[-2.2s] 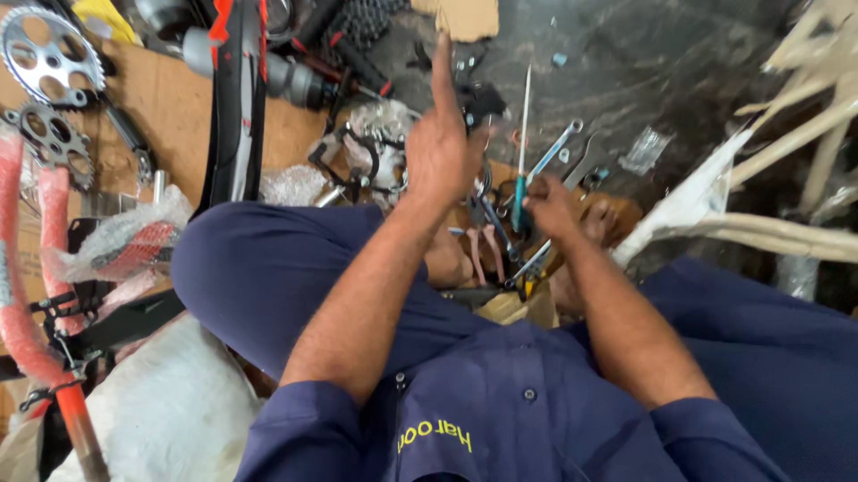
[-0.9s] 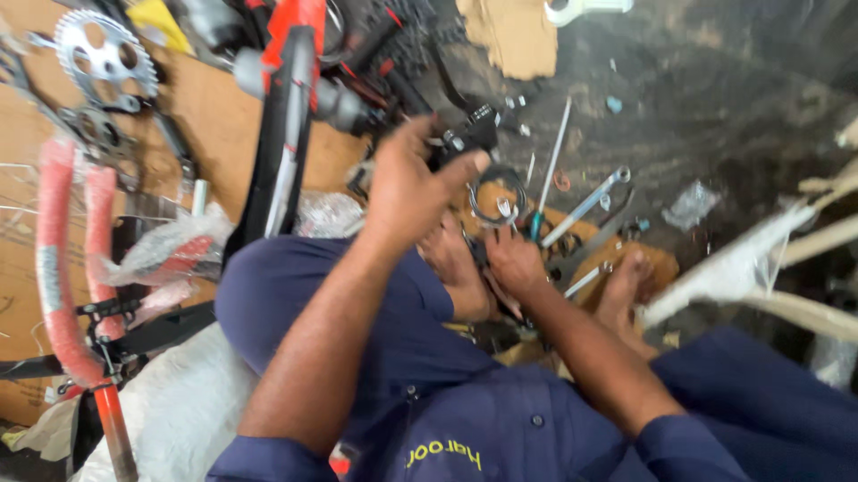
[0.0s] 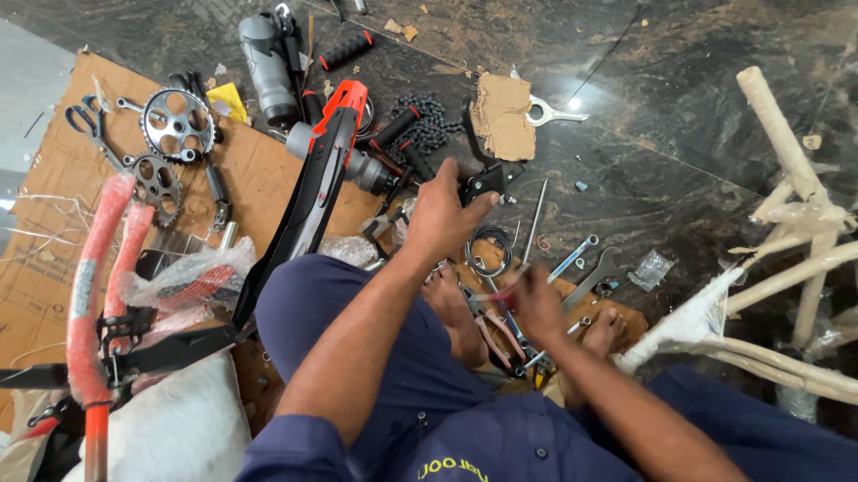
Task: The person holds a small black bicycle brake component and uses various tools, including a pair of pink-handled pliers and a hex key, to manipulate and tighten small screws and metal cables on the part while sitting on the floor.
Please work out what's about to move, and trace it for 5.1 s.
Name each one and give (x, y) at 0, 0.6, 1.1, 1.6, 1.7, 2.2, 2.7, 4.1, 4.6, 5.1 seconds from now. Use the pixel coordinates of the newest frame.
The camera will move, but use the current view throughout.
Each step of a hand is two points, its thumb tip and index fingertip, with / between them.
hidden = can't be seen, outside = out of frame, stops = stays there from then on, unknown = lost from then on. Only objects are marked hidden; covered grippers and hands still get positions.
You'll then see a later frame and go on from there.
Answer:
red three-way hex key: (513, 291) (561, 290) (563, 296) (563, 296) (563, 296) (572, 293) (562, 287) (568, 306) (564, 303) (583, 286)
black brake lever: (488, 182) (528, 243) (537, 246) (537, 241) (535, 240) (532, 238) (532, 244) (565, 240) (560, 230) (544, 219)
left hand: (493, 195)/(465, 180) (526, 262)/(506, 242) (532, 269)/(510, 251) (531, 260)/(512, 246) (533, 256)/(512, 244) (538, 254)/(506, 244) (528, 261)/(511, 247) (539, 251)/(541, 236) (535, 246)/(536, 232) (519, 235)/(518, 224)
right hand: (515, 278)/(518, 278) (556, 297)/(562, 285) (562, 305)/(562, 283) (575, 295)/(585, 271) (565, 300)/(587, 272) (564, 303)/(606, 263) (572, 303)/(563, 289) (566, 290)/(553, 292) (574, 286)/(563, 286) (582, 285)/(596, 288)

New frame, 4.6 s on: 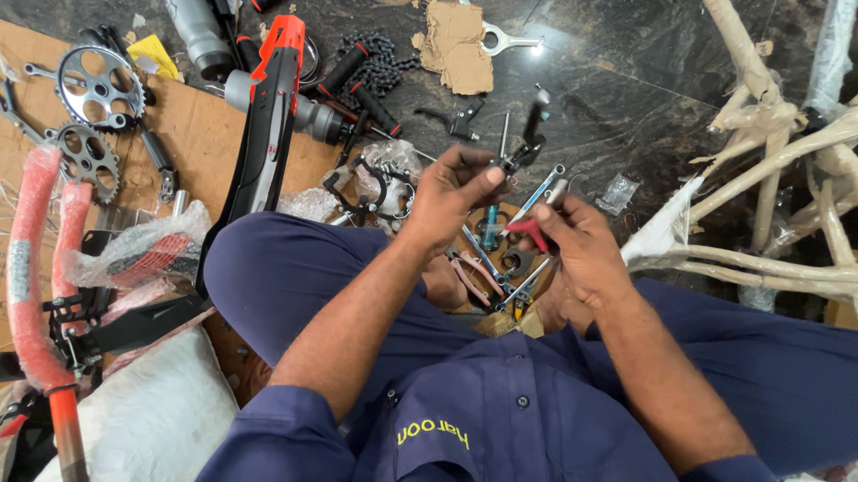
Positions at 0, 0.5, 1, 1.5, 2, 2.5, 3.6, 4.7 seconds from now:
red three-way hex key: (531, 229) (548, 208) (534, 214) (538, 215) (535, 238) (555, 239) (545, 215) (530, 264)
black brake lever: (520, 153) (504, 143) (513, 140) (509, 143) (532, 165) (538, 199) (518, 150) (541, 215)
left hand: (498, 173)/(497, 161) (480, 164)/(478, 155) (489, 172)/(485, 159) (488, 170)/(483, 159) (504, 185)/(504, 172) (516, 204)/(517, 187) (496, 180)/(491, 167) (517, 219)/(509, 200)
right hand: (539, 210)/(529, 213) (547, 206)/(561, 209) (547, 196)/(538, 202) (535, 213)/(536, 215) (530, 222)/(511, 224) (552, 210)/(531, 226) (556, 207)/(553, 210) (529, 260)/(514, 244)

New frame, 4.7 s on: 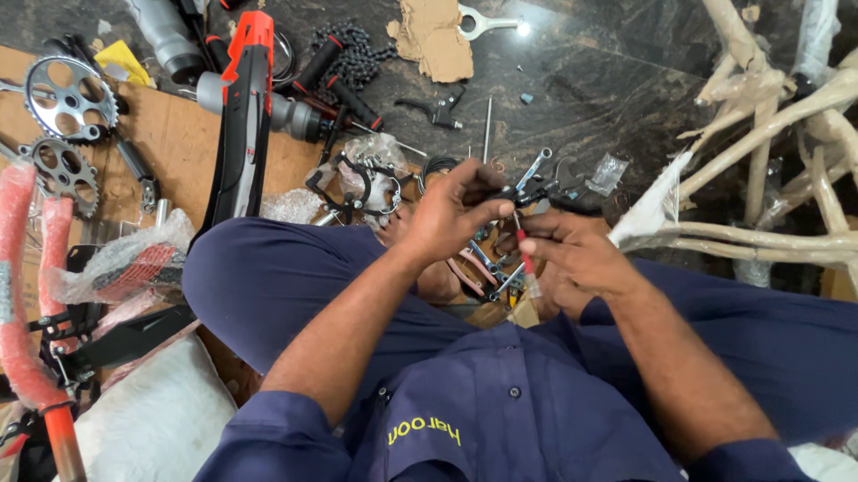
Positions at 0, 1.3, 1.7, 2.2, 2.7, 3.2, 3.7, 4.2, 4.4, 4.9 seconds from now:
red three-way hex key: (524, 249) (513, 274) (511, 240) (520, 225) (532, 208) (546, 187) (551, 205) (545, 202) (541, 207) (536, 214)
black brake lever: (532, 198) (529, 216) (461, 168) (451, 190) (451, 190) hidden hidden hidden hidden hidden
black brake lever: (441, 110) (441, 110) (441, 110) (431, 112) (450, 127) (470, 143) (469, 163) (480, 167) (481, 167) (484, 176)
torn cardboard piece: (433, 36) (433, 36) (433, 36) (433, 36) (446, 30) (446, 22) stops
left hand: (507, 204)/(498, 185) (510, 225)/(503, 212) (456, 175)/(445, 166) (450, 121)/(422, 130) (448, 135)/(432, 131) (457, 125)/(449, 123) (479, 189)/(479, 165) (489, 194)/(487, 175) (487, 195)/(485, 176) (492, 200)/(487, 171)
right hand: (523, 245)/(507, 230) (513, 260)/(507, 250) (499, 241)/(506, 223) (492, 243)/(499, 231) (495, 244)/(497, 229) (560, 174)/(551, 166) (538, 212)/(548, 197) (541, 208)/(551, 191) (541, 210)/(546, 192) (540, 215)/(532, 205)

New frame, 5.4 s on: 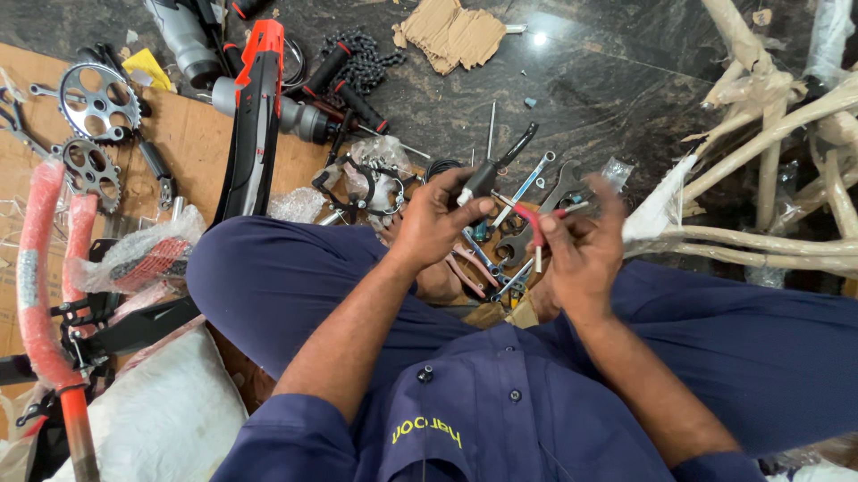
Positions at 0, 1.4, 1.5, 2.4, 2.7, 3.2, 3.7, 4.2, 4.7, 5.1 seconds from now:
red three-way hex key: (536, 221) (542, 209) (540, 210) (525, 262) (520, 267) (517, 273) (514, 275) (517, 277) (519, 277) (533, 270)
black brake lever: (483, 178) (491, 162) (491, 162) (513, 211) (516, 219) (517, 221) (516, 221) (515, 220) (511, 214) (509, 207)
left hand: (490, 203)/(483, 173) (472, 184)/(472, 168) (474, 186)/(474, 169) (495, 220)/(485, 195) (498, 226)/(487, 196) (498, 226)/(486, 196) (497, 226)/(488, 199) (497, 226)/(488, 202) (499, 224)/(491, 200) (499, 219)/(497, 205)
right hand: (548, 221)/(583, 183) (543, 209)/(547, 207) (539, 212)/(544, 213) (509, 249)/(505, 237) (512, 253)/(503, 243) (507, 255)/(506, 243) (497, 257)/(493, 246) (501, 261)/(496, 249) (506, 247)/(499, 252) (517, 223)/(510, 223)

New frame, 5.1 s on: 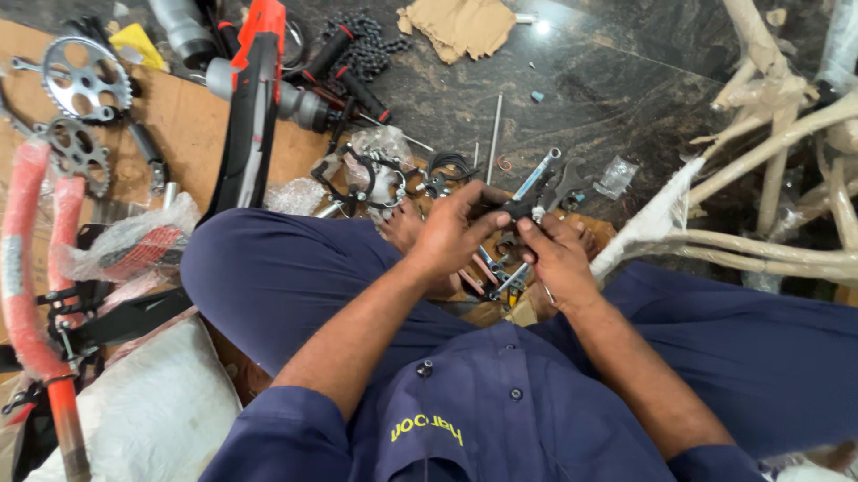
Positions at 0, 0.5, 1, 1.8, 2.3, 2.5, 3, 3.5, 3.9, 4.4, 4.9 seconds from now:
red three-way hex key: (539, 270) (536, 241) (484, 256) (497, 269) (504, 276) (510, 287) (510, 307) (506, 227) (503, 166) (537, 197) (534, 190)
black brake lever: (523, 208) (518, 195) (482, 154) (488, 109) stops
black brake lever with gear shifter: hidden hidden hidden outside outside outside outside (417, 26) (490, 175) (527, 226) (536, 217)
black brake lever with gear shifter: hidden hidden hidden outside outside outside outside (428, 42) (509, 190) (545, 243) (550, 235)
left hand: (508, 218)/(507, 203) (499, 204)/(492, 191) (483, 129)/(456, 120) outside outside outside outside (394, 129)/(396, 87) (448, 203)/(453, 152) outside/(428, 468) outside
right hand: (525, 222)/(517, 222) (517, 210)/(514, 210) (480, 242)/(478, 257) (502, 271)/(501, 275) (487, 253)/(489, 258) (488, 270)/(491, 275) (492, 306)/(497, 300) (492, 223)/(492, 219) (487, 171)/(478, 169) (524, 198)/(516, 188) (515, 193)/(510, 184)

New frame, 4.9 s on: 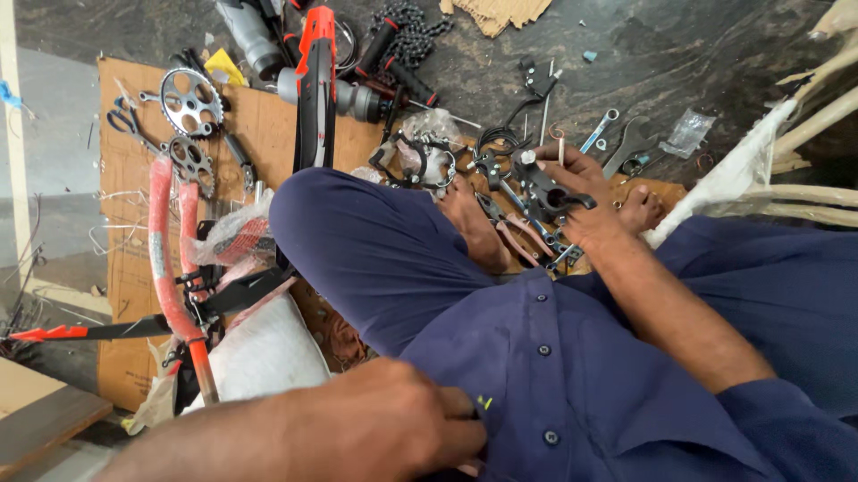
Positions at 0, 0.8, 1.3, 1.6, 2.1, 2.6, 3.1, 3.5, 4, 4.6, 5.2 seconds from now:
red three-way hex key: (562, 158) (553, 162) (552, 176) (554, 167) (537, 170) (542, 181) (545, 168) (539, 173) (517, 178) (531, 191) (520, 193)
black brake lever with gear shifter: (534, 182) (522, 173) (497, 182) (479, 177) (476, 186) (474, 175) (452, 161) (449, 154) (457, 149) stops
black brake lever with gear shifter: (554, 199) (544, 192) (517, 157) (505, 154) (510, 155) hidden hidden hidden hidden hidden hidden
left hand: outside/(449, 456) (442, 437)/(443, 411) (514, 178)/(498, 151) (500, 187)/(489, 168) (493, 196)/(483, 176) (492, 193)/(487, 158) (487, 176)/(475, 138) (482, 165)/(492, 143) (476, 155)/(488, 153) (484, 166)/(491, 159) (481, 160)/(491, 157)
right hand: (541, 163)/(535, 154) (532, 165)/(527, 156) (524, 167)/(538, 151) (521, 167)/(539, 157) (518, 176)/(534, 166) (519, 194)/(542, 185) (544, 174)/(547, 162) (532, 184)/(534, 166) (519, 186)/(516, 172) (525, 195)/(526, 178) (535, 203)/(533, 166)

